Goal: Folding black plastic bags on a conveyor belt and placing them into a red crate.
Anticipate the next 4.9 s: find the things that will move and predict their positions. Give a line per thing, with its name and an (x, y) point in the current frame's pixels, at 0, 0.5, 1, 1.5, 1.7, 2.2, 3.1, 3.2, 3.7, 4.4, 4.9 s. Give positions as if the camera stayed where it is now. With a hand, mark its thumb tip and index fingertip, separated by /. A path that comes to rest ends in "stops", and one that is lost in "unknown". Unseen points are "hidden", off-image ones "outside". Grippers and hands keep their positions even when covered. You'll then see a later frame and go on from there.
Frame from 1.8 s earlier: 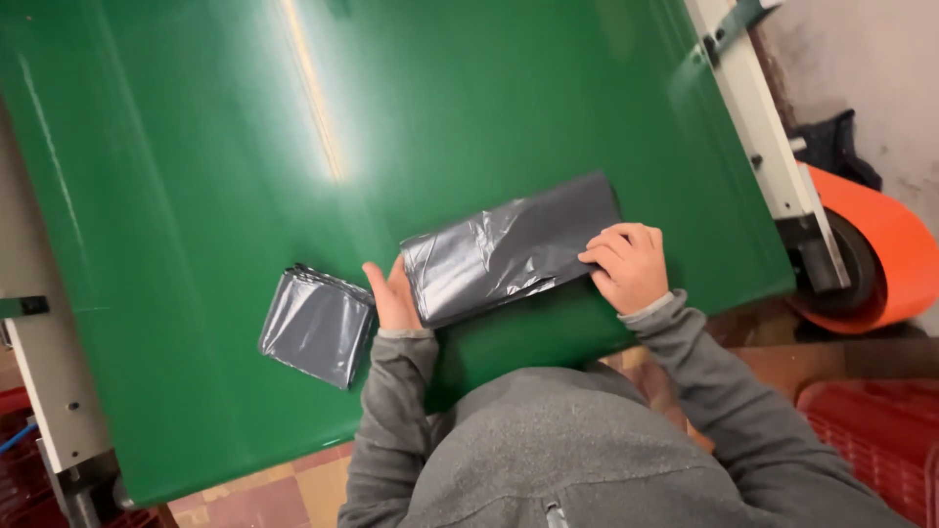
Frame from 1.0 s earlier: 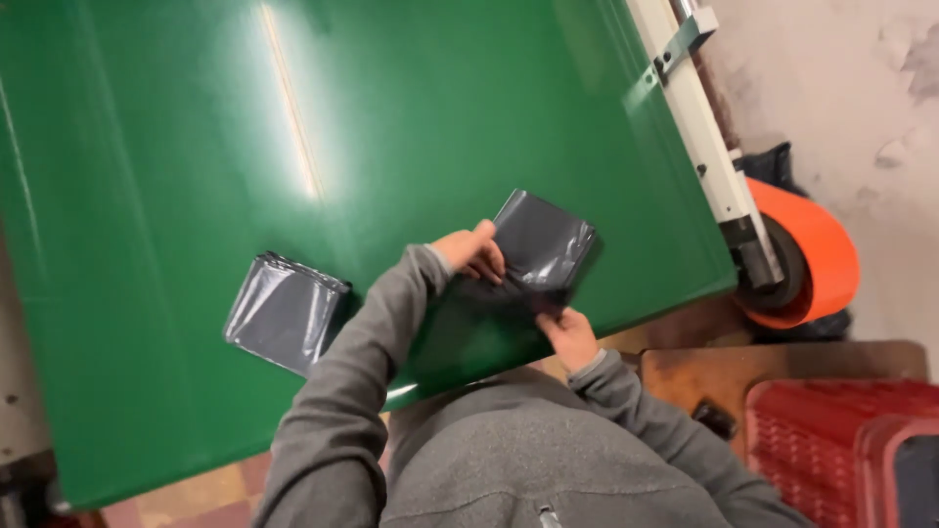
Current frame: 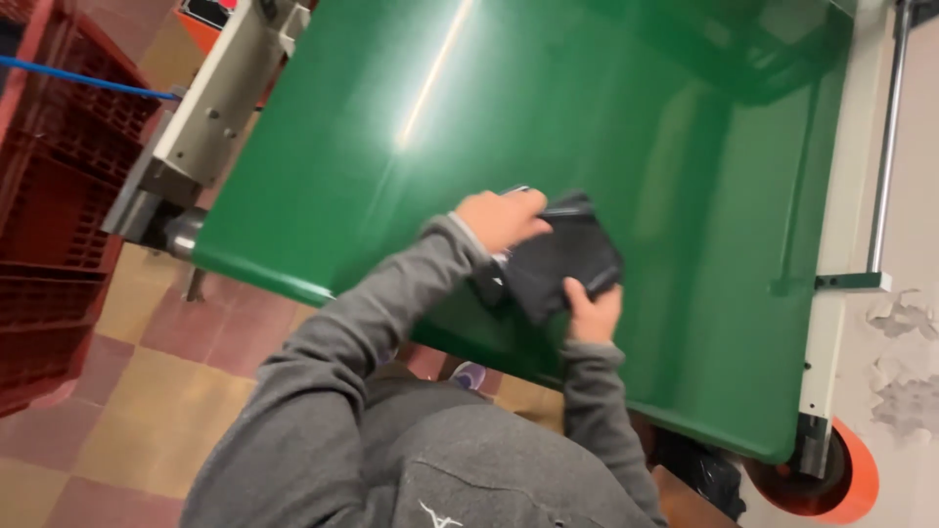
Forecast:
black plastic bag: (494, 282) (499, 269) (625, 373) hidden hidden hidden hidden hidden hidden hidden hidden
black plastic bag: (562, 260) (524, 246) (643, 383) outside outside outside hidden hidden hidden hidden hidden
black plastic bag: hidden hidden hidden hidden hidden hidden outside outside (457, 96) (468, 94) (539, 151)
left hand: (546, 228)/(531, 212) (525, 221)/(519, 179) (617, 370)/(657, 363) outside outside outside (382, 362)/(383, 347) (381, 346)/(382, 333) (434, 266)/(437, 184) (412, 264)/(413, 224) (439, 130)/(440, 118)
right hand: (571, 282)/(596, 260) (526, 259)/(574, 246) (622, 381)/(656, 349) outside outside outside (449, 363)/(464, 333) (447, 361)/(463, 328) (439, 334)/(470, 286) (476, 257)/(480, 244) (581, 211)/(582, 196)

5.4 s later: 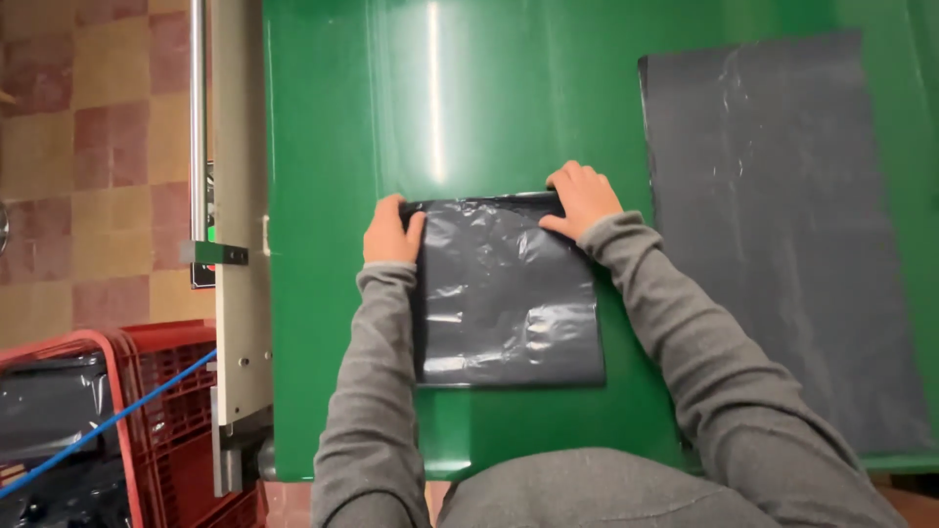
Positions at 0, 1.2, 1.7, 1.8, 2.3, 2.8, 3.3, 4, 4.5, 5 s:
black plastic bag: (506, 290) (494, 383) (541, 354) (544, 359) (534, 350) stops
black plastic bag: (778, 242) (778, 242) (778, 242) (778, 242) (803, 264) (815, 320) (733, 303) (759, 310) (783, 367) (806, 382)
left hand: (421, 213)/(400, 200) (463, 427)/(473, 412) (502, 322)/(482, 325) (504, 322)/(482, 327) (693, 432)/(724, 402) (730, 434)/(737, 421) (642, 237)/(616, 235) (728, 295)/(688, 261) (709, 392)/(685, 342) (798, 356)/(775, 380)
right hand: (543, 221)/(551, 187) (480, 431)/(467, 405) (561, 372)/(550, 361) (573, 393)/(565, 375) (714, 432)/(727, 401) outside (805, 222)/(809, 191) (820, 237)/(826, 222) (849, 420)/(849, 405) (780, 451)/(771, 430)

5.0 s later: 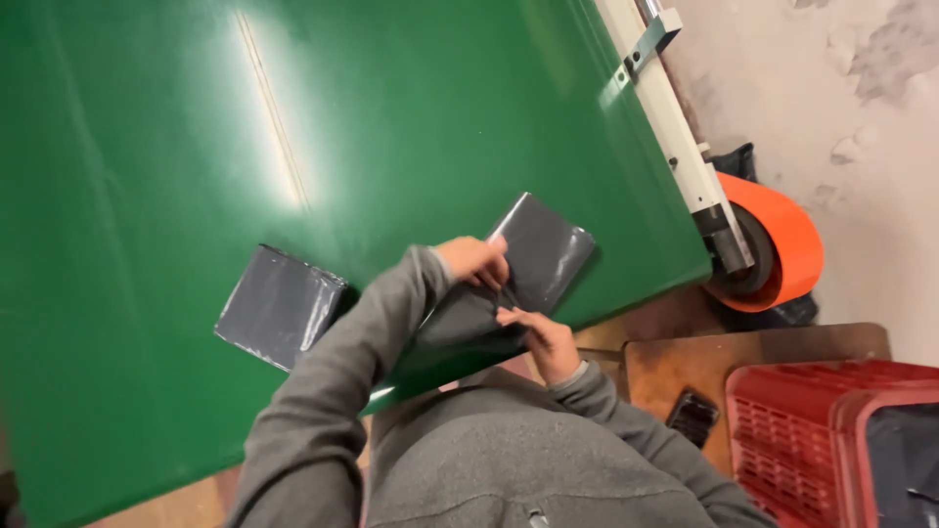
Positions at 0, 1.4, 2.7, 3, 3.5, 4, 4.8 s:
black plastic bag: (282, 307) (314, 347) hidden hidden hidden hidden hidden
black plastic bag: (516, 271) (331, 291) outside outside hidden hidden hidden
black plastic bag: hidden hidden hidden hidden hidden outside (59, 261)
left hand: (502, 250)/(503, 278) (276, 282)/(243, 267) (589, 415)/(610, 384) (611, 418)/(634, 389) (506, 413)/(507, 384) (262, 441)/(251, 428) (254, 404)/(203, 361)
right hand: (518, 337)/(506, 321) (335, 306)/(357, 268) outside outside (646, 436)/(654, 420) (354, 410)/(343, 393) (274, 396)/(239, 348)

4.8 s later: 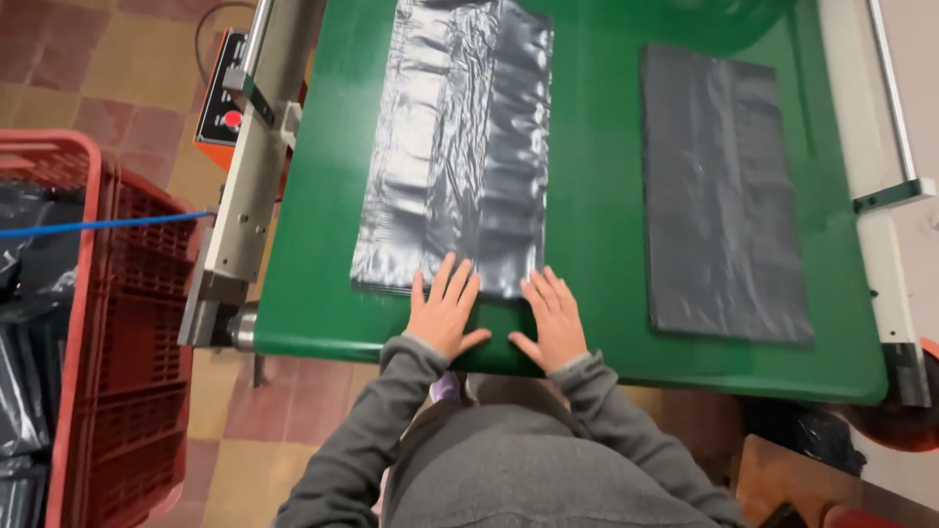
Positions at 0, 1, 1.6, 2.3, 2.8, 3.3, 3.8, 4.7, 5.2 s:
black plastic bag: (458, 147) (522, 178) (506, 180) (500, 201) (516, 231) (544, 242) (551, 227) stops
black plastic bag: (723, 194) (723, 194) (723, 194) (723, 194) (723, 194) (723, 194) (733, 223) (651, 228) (668, 225)
left hand: (485, 335)/(474, 278) (432, 258)/(430, 245) (438, 111)/(425, 108) (393, 177)/(406, 180) (480, 293)/(479, 284) (510, 226)/(487, 223) (656, 368)/(685, 327) (625, 133)/(612, 149) (703, 207)/(683, 180)
right hand: (513, 336)/(526, 282) (600, 297)/(599, 279) (547, 128)/(558, 98) (557, 246)/(551, 230) (485, 301)/(471, 263) (560, 262)/(540, 259) (669, 356)/(686, 326) (747, 167)/(755, 159) (724, 168)/(727, 153)

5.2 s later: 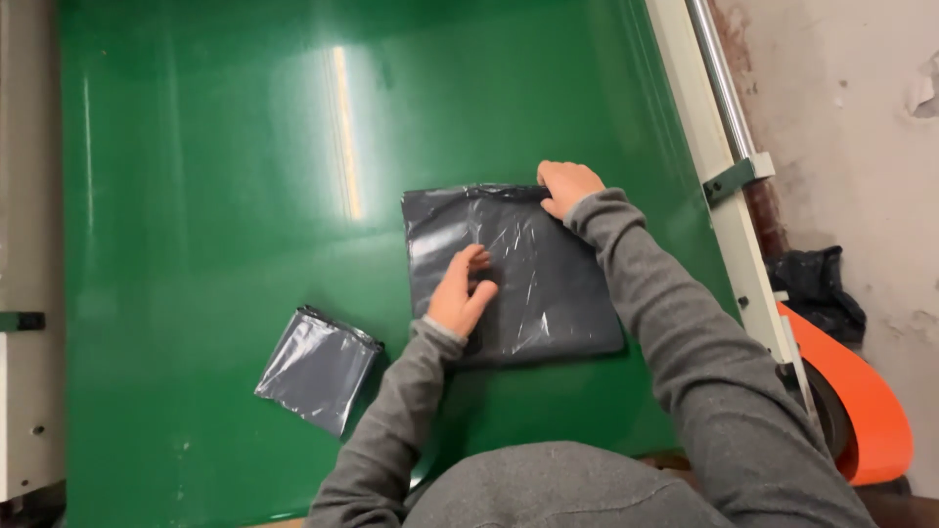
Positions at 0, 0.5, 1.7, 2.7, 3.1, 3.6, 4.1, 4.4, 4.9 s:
black plastic bag: (318, 370) (318, 370) (318, 370) (326, 400) (345, 470) hidden hidden hidden hidden
black plastic bag: (514, 274) (513, 304) (602, 312) (412, 310) (364, 362) outside outside outside outside
left hand: (498, 283)/(478, 248) (419, 306)/(412, 286) (567, 308)/(550, 290) (328, 335)/(300, 316) (350, 438)/(347, 420) outside outside outside outside
right hand: (544, 202)/(544, 183) (579, 350)/(571, 339) (622, 368)/(613, 361) (359, 368)/(392, 325) (355, 490)/(365, 414) outside outside outside outside

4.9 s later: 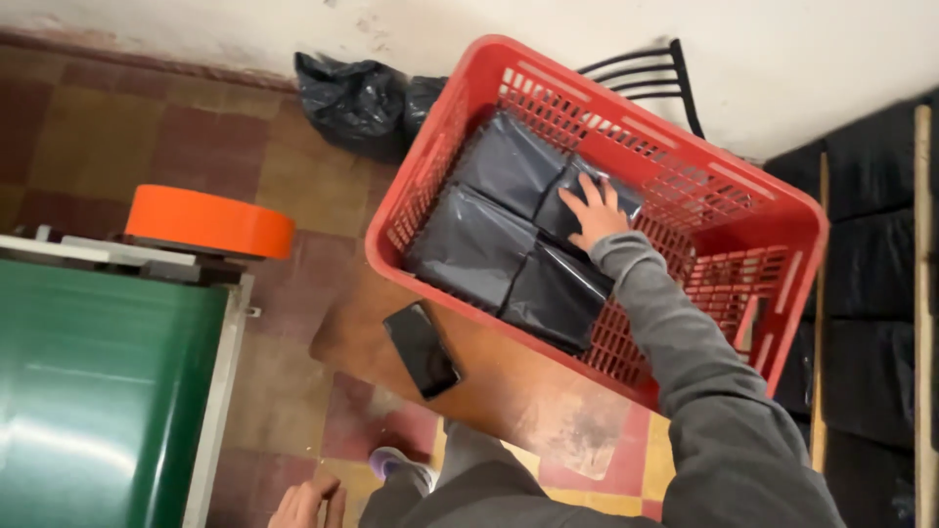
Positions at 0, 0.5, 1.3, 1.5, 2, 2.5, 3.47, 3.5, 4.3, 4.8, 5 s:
left hand: (341, 486)/(334, 484) outside outside outside outside outside outside outside outside outside outside
right hand: (571, 240)/(564, 189) (550, 173)/(553, 149) outside outside outside outside outside outside outside outside outside

